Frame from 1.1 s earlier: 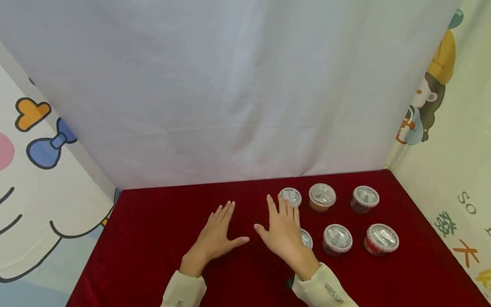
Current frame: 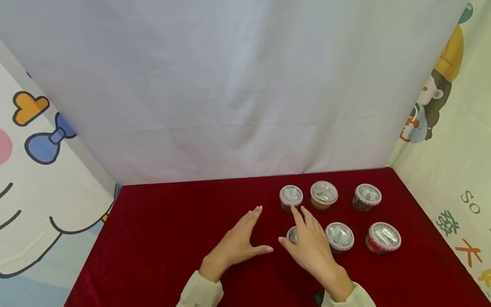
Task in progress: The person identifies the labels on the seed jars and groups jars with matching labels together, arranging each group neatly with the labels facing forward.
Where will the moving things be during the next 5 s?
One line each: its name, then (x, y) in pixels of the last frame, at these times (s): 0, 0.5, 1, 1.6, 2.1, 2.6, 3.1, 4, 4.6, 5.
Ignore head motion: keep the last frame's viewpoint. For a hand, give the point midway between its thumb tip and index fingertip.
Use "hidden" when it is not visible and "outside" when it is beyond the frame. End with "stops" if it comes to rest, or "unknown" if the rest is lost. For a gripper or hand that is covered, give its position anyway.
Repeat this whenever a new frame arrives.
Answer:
small seed jar with purple label: (294, 236) (294, 236) (294, 236) (294, 236) (299, 240) (296, 238) (284, 231) (276, 230) (273, 228) (271, 228)
left hand: (263, 222) (274, 227) (281, 231) (286, 232) (290, 233) (287, 231) (276, 222) (267, 221) (265, 216) (261, 215)
right hand: (281, 218) (288, 224) (292, 230) (295, 234) (296, 234) (293, 232) (283, 222) (274, 217) (271, 214) (271, 212)

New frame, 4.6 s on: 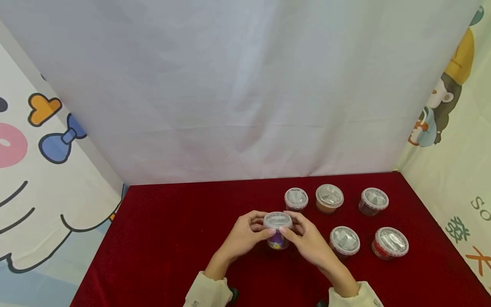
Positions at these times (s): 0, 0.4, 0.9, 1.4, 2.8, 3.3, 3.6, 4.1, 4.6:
small seed jar with purple label: (278, 230) (276, 230) (274, 227) (273, 228) (270, 228) stops
left hand: (269, 218) (266, 217) (264, 214) (263, 214) (261, 215) stops

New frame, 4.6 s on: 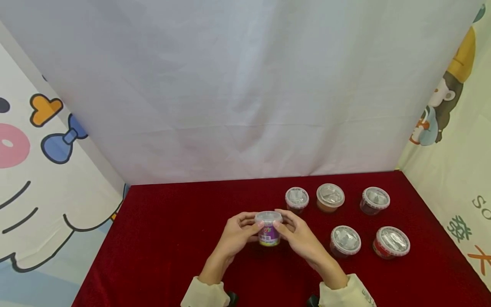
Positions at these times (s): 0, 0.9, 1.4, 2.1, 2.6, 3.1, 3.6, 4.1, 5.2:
small seed jar with purple label: (269, 229) (267, 229) (266, 229) (260, 229) (247, 222) (236, 219) (223, 216) (211, 215) (199, 211)
left hand: (259, 214) (258, 215) (257, 214) (250, 215) (239, 210) (229, 207) (216, 205) (205, 205) (193, 204)
right hand: (270, 212) (268, 212) (267, 212) (261, 212) (250, 208) (240, 205) (226, 203) (214, 202) (203, 201)

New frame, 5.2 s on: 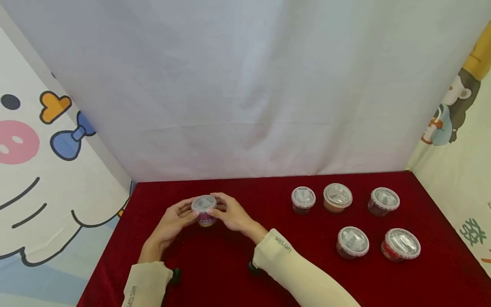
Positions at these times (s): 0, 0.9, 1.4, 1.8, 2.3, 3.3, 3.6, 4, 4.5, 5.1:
small seed jar with purple label: (205, 210) (198, 206) stops
left hand: (198, 202) (192, 200) (192, 199) (192, 200) (190, 201) (190, 190) (206, 190) (231, 194) (248, 197) (257, 198)
right hand: (208, 199) (202, 197) (201, 197) (201, 198) (201, 199) (229, 185) (238, 184) (252, 185) (268, 186) (281, 189)

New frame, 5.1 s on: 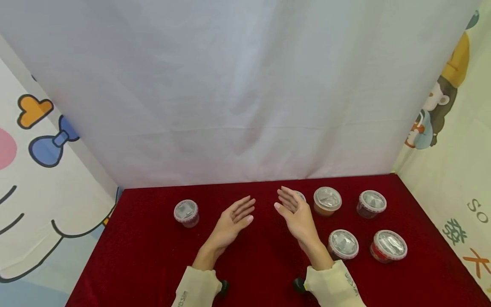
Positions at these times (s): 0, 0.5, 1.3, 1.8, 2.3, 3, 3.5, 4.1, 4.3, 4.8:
small seed jar with red label: (300, 199) (300, 199) (300, 199) (300, 199) (300, 199) (294, 203) (292, 205) (281, 209) (278, 211) (270, 217)
left hand: (249, 203) (256, 203) (268, 200) (272, 199) (274, 199) (278, 199) (278, 201) (268, 202) (266, 202) (260, 206)
right hand: (273, 193) (288, 194) (294, 198) (295, 199) (294, 200) (295, 199) (292, 200) (282, 202) (279, 202) (272, 206)

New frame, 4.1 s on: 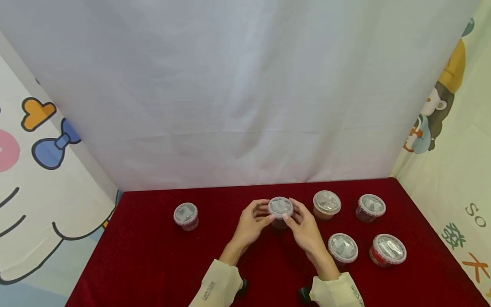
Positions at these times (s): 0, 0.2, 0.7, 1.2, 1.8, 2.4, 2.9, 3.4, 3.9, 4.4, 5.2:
small seed jar with red label: (280, 211) (277, 213) (269, 219) (265, 222) (265, 224) stops
left hand: (268, 205) (265, 205) (260, 209) (258, 212) (256, 212) (254, 212) stops
right hand: (281, 205) (278, 205) (272, 209) (267, 212) stops

